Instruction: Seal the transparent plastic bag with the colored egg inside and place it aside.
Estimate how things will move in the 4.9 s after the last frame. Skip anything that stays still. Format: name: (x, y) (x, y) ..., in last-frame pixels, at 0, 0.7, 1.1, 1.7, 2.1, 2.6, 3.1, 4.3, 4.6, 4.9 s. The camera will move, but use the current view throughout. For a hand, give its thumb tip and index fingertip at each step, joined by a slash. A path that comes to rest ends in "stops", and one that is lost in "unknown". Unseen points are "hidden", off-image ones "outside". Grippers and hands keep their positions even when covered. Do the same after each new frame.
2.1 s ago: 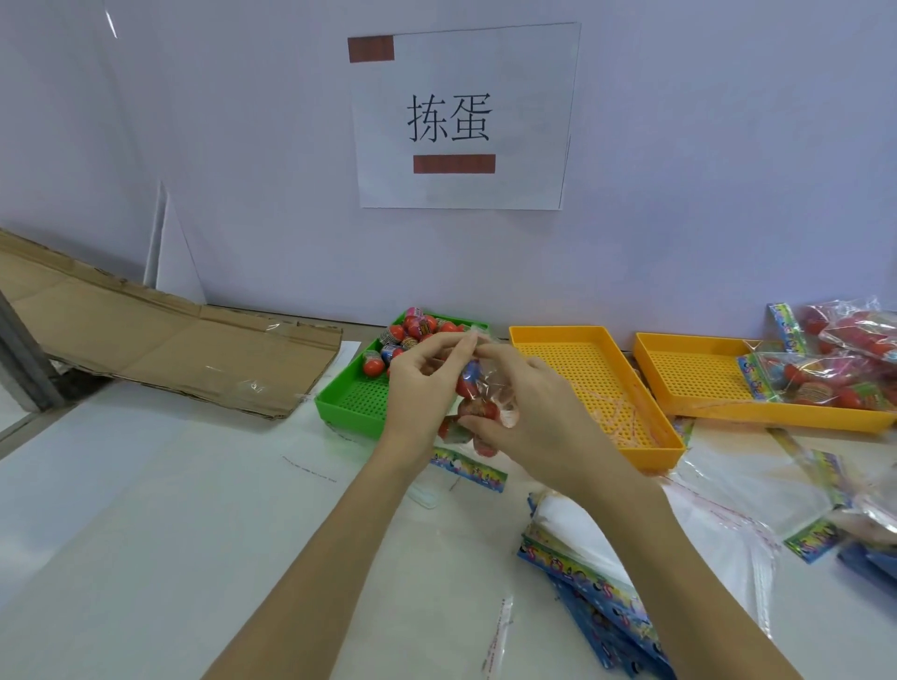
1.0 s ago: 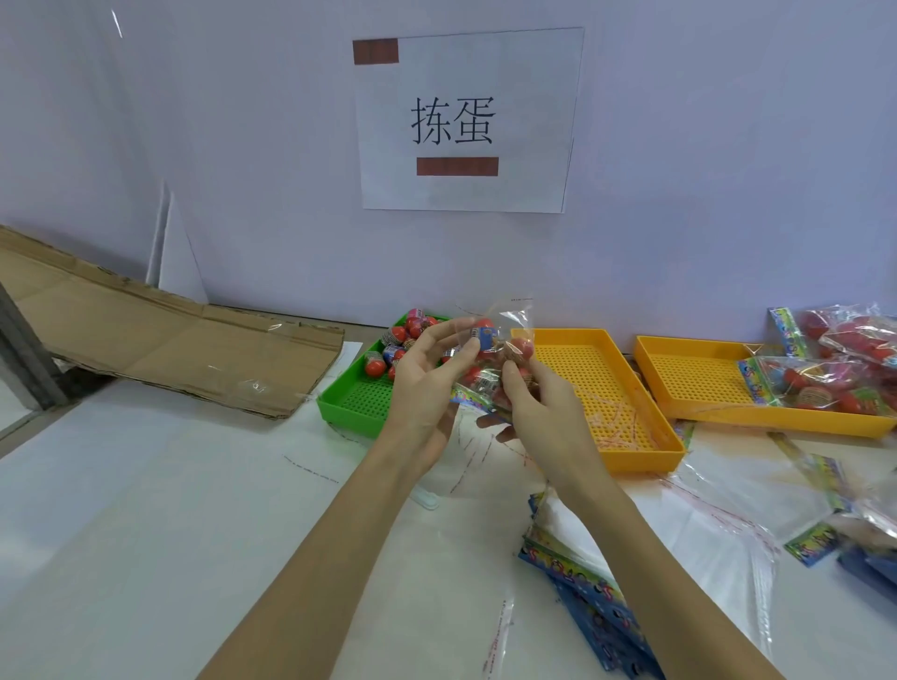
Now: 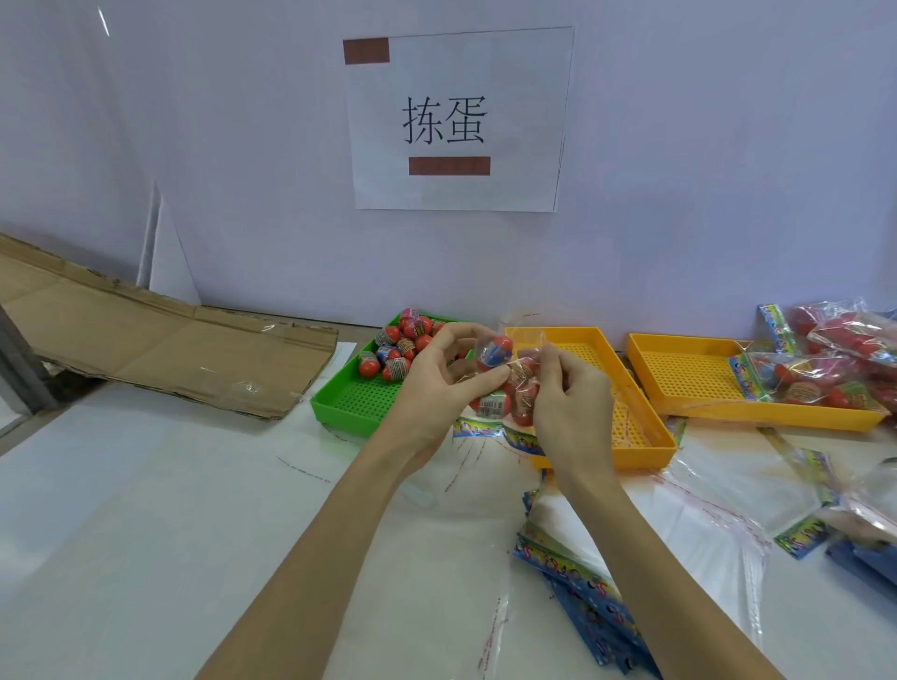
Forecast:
clear bag of colored eggs: (505, 384) (503, 365) (486, 392) (485, 425) (482, 427) (483, 429) (483, 434) (458, 398) (476, 399) (485, 406)
left hand: (511, 369)/(494, 334) (493, 348)/(477, 351) (468, 352)/(472, 338) (484, 351)/(494, 358) (479, 352)/(498, 375) (489, 354)/(497, 360) (491, 363)/(501, 365) (426, 339)/(435, 340) (458, 343)/(469, 344) (459, 339)/(472, 339)
right hand: (550, 340)/(517, 361) (511, 370)/(502, 382) (504, 351)/(498, 355) (504, 358)/(502, 348) (498, 360)/(498, 344) (508, 358)/(505, 353) (507, 364)/(492, 355) (606, 377)/(619, 383) (616, 369)/(592, 368) (554, 366)/(543, 386)

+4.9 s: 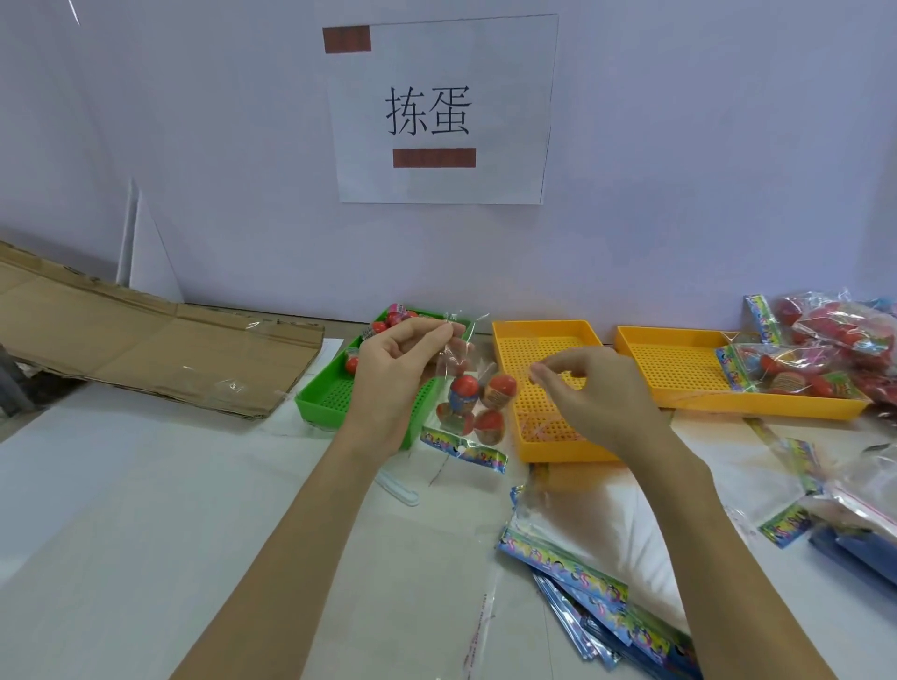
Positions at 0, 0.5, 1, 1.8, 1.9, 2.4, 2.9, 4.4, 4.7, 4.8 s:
clear bag of colored eggs: (471, 401) (459, 387) (481, 390) (487, 402) (486, 402) (479, 401) (483, 402) (449, 388) (459, 395) (460, 396)
left hand: (445, 334)/(457, 333) (438, 329)/(447, 329) (452, 337)/(462, 334) (445, 353)/(451, 339) (444, 354)/(449, 339) (435, 353)/(444, 340) (438, 334)/(441, 342) (439, 340)/(436, 330) (442, 348)/(444, 336) (444, 349)/(446, 336)
right hand: (540, 359)/(530, 379) (519, 364)/(512, 350) (527, 340)/(516, 344) (530, 350)/(521, 341) (533, 348)/(522, 335) (532, 348)/(521, 345) (536, 356)/(520, 352) (537, 374)/(533, 367) (534, 334)/(512, 361) (525, 339)/(507, 361)

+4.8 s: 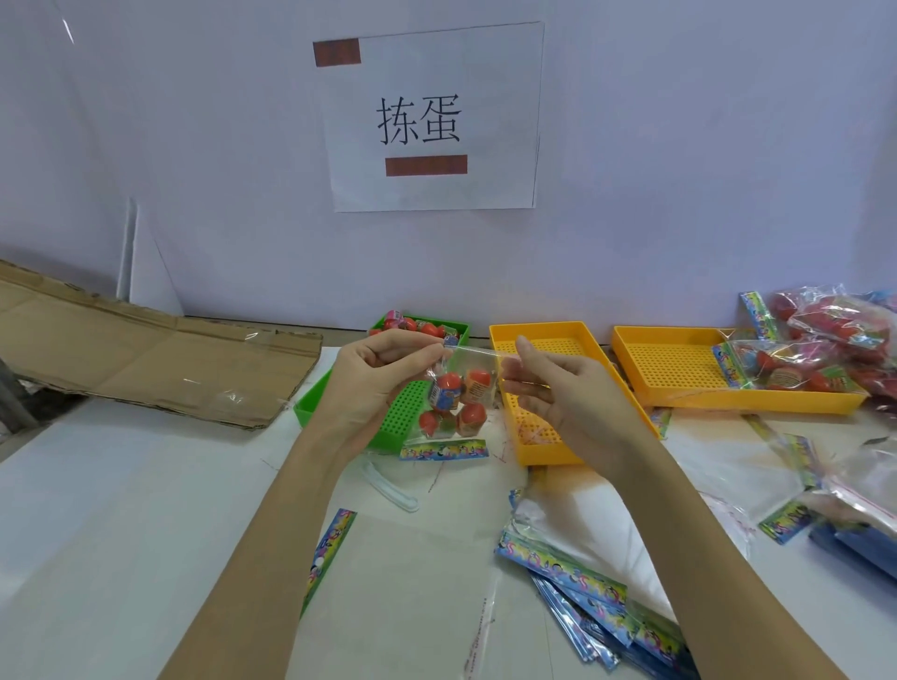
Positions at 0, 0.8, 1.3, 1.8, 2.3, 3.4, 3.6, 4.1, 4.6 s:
clear bag of colored eggs: (455, 401) (467, 394) (477, 402) (478, 404) (471, 414) (511, 438) (516, 456) (521, 458) (503, 422)
left hand: (437, 355)/(440, 342) (434, 349)/(433, 335) (484, 374)/(473, 344) (457, 350)/(453, 352) (450, 343)/(452, 345) (462, 375)/(462, 372) (454, 392)/(465, 392) (448, 351)/(477, 348) (464, 358)/(471, 358)
right hand: (518, 343)/(501, 365) (513, 359)/(503, 345) (495, 362)/(487, 348) (499, 366)/(483, 353) (460, 371)/(466, 369) (503, 399)/(486, 393) (499, 415)/(479, 408) (501, 406)/(482, 409) (511, 378)/(492, 375)

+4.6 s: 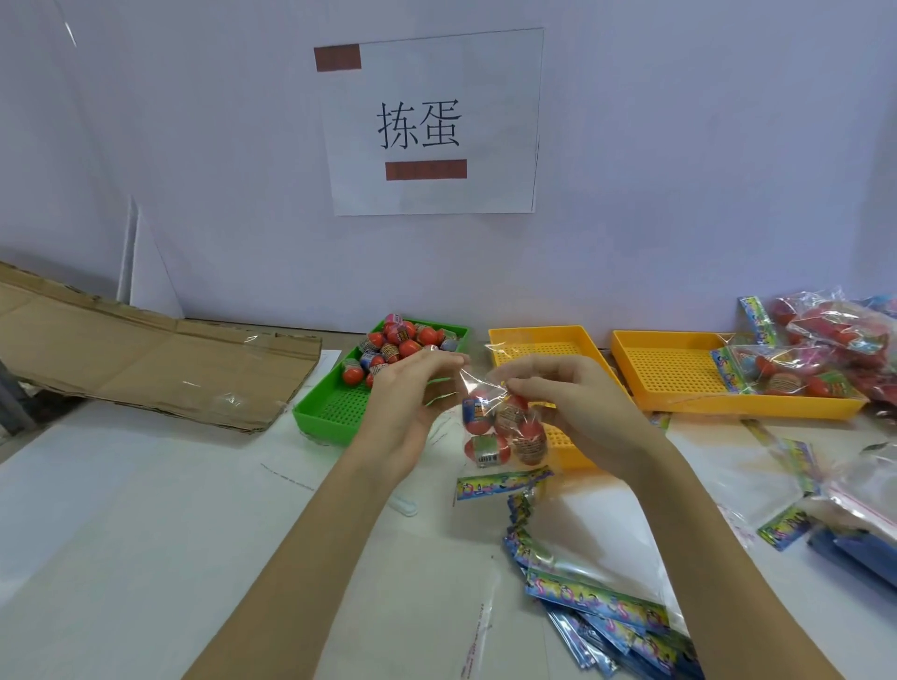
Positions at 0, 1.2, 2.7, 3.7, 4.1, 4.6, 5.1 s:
clear bag of colored eggs: (502, 426) (494, 411) (487, 423) (496, 437) (492, 433) (492, 434) (469, 410)
left hand: (463, 362)/(470, 362) (453, 361)/(461, 355) (450, 377)/(447, 359) (464, 387)/(467, 368) (481, 395)/(478, 384) (461, 395)/(468, 373) (455, 365)/(453, 361)
right hand: (510, 382)/(491, 379) (536, 362)/(527, 360) (522, 371)/(518, 370) (517, 372)/(512, 357) (498, 363)/(485, 373) (510, 374)/(497, 379) (483, 376)/(480, 371)

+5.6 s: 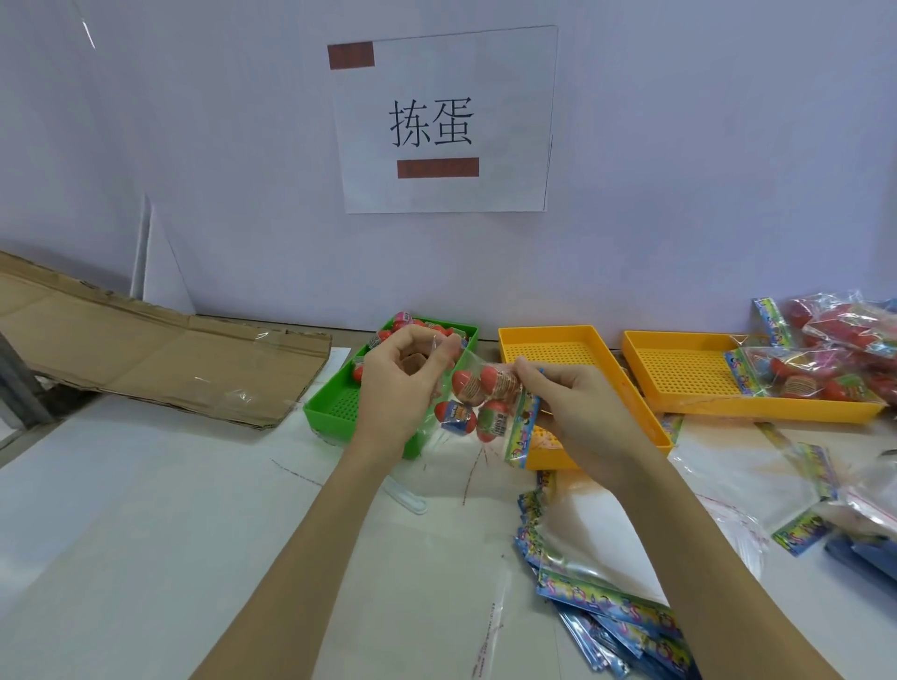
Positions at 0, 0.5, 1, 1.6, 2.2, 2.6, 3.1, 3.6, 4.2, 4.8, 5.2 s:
clear bag of colored eggs: (482, 401) (478, 401) (487, 397) (494, 382) (517, 401) (499, 371) (485, 370) (484, 383) (493, 356) (461, 353) (464, 364)
left hand: (453, 339)/(450, 348) (454, 342)/(451, 342) (443, 334)/(450, 365) (456, 343)/(453, 352) (495, 383)/(496, 372) (457, 349)/(458, 343) (449, 332)/(451, 360) (465, 338)/(461, 354) (432, 325)/(418, 342) (463, 347)/(467, 334) (428, 331)/(425, 322)
right hand: (517, 358)/(491, 376) (512, 364)/(505, 371) (519, 343)/(512, 352) (506, 346)/(502, 345) (535, 341)/(522, 377) (513, 354)/(507, 359) (519, 347)/(508, 348) (535, 340)/(510, 355) (535, 340)/(528, 331) (499, 356)/(496, 350) (512, 357)/(495, 354)

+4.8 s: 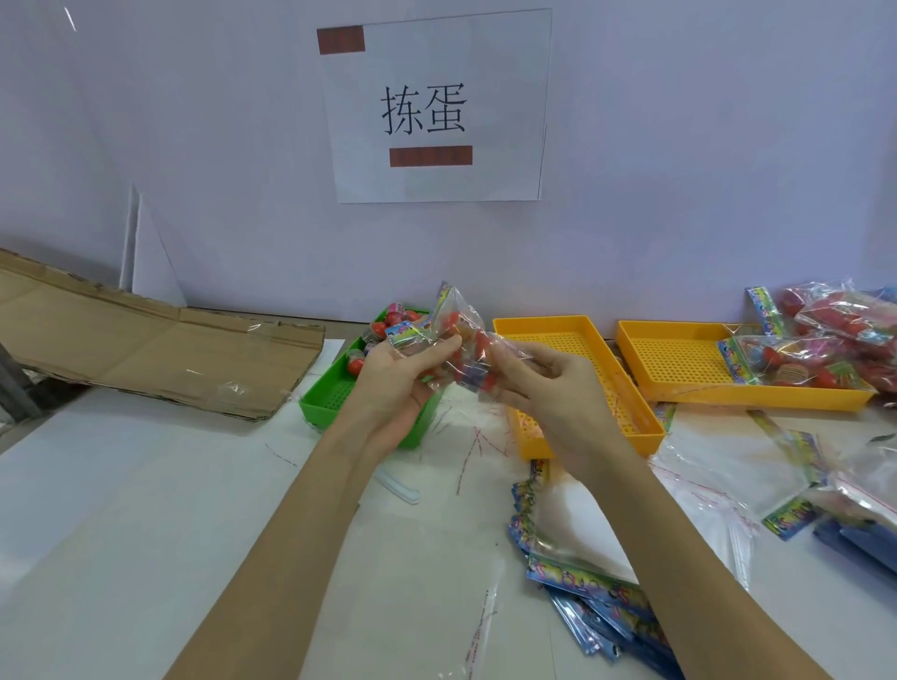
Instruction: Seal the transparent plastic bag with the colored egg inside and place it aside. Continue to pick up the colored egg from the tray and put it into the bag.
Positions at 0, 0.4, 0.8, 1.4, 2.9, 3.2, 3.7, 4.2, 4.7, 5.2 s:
clear bag of colored eggs: (454, 344) (458, 354) (461, 367) hidden hidden hidden hidden hidden hidden hidden
empty clear bag with colorful header: hidden hidden hidden hidden (480, 357) (519, 386) (568, 460) (468, 358) (479, 367) (509, 362)
empty clear bag with colorful header: hidden hidden hidden hidden (533, 346) (585, 367) (632, 528) stops
left hand: (457, 337)/(460, 324) (422, 322)/(418, 313) (419, 317)/(424, 316) (596, 513)/(603, 473) (485, 359)/(477, 355) (538, 405)/(537, 393) (558, 468)/(561, 465) (463, 336)/(461, 349) (482, 354)/(461, 371) (536, 400)/(502, 315)
right hand: (493, 346)/(490, 340) (506, 347)/(489, 343) (472, 386)/(466, 384) (591, 308)/(572, 306) (570, 350)/(553, 349) (650, 348)/(623, 309) (581, 342)/(552, 340) (515, 362)/(511, 367) (538, 335)/(530, 370) (547, 340)/(538, 368)

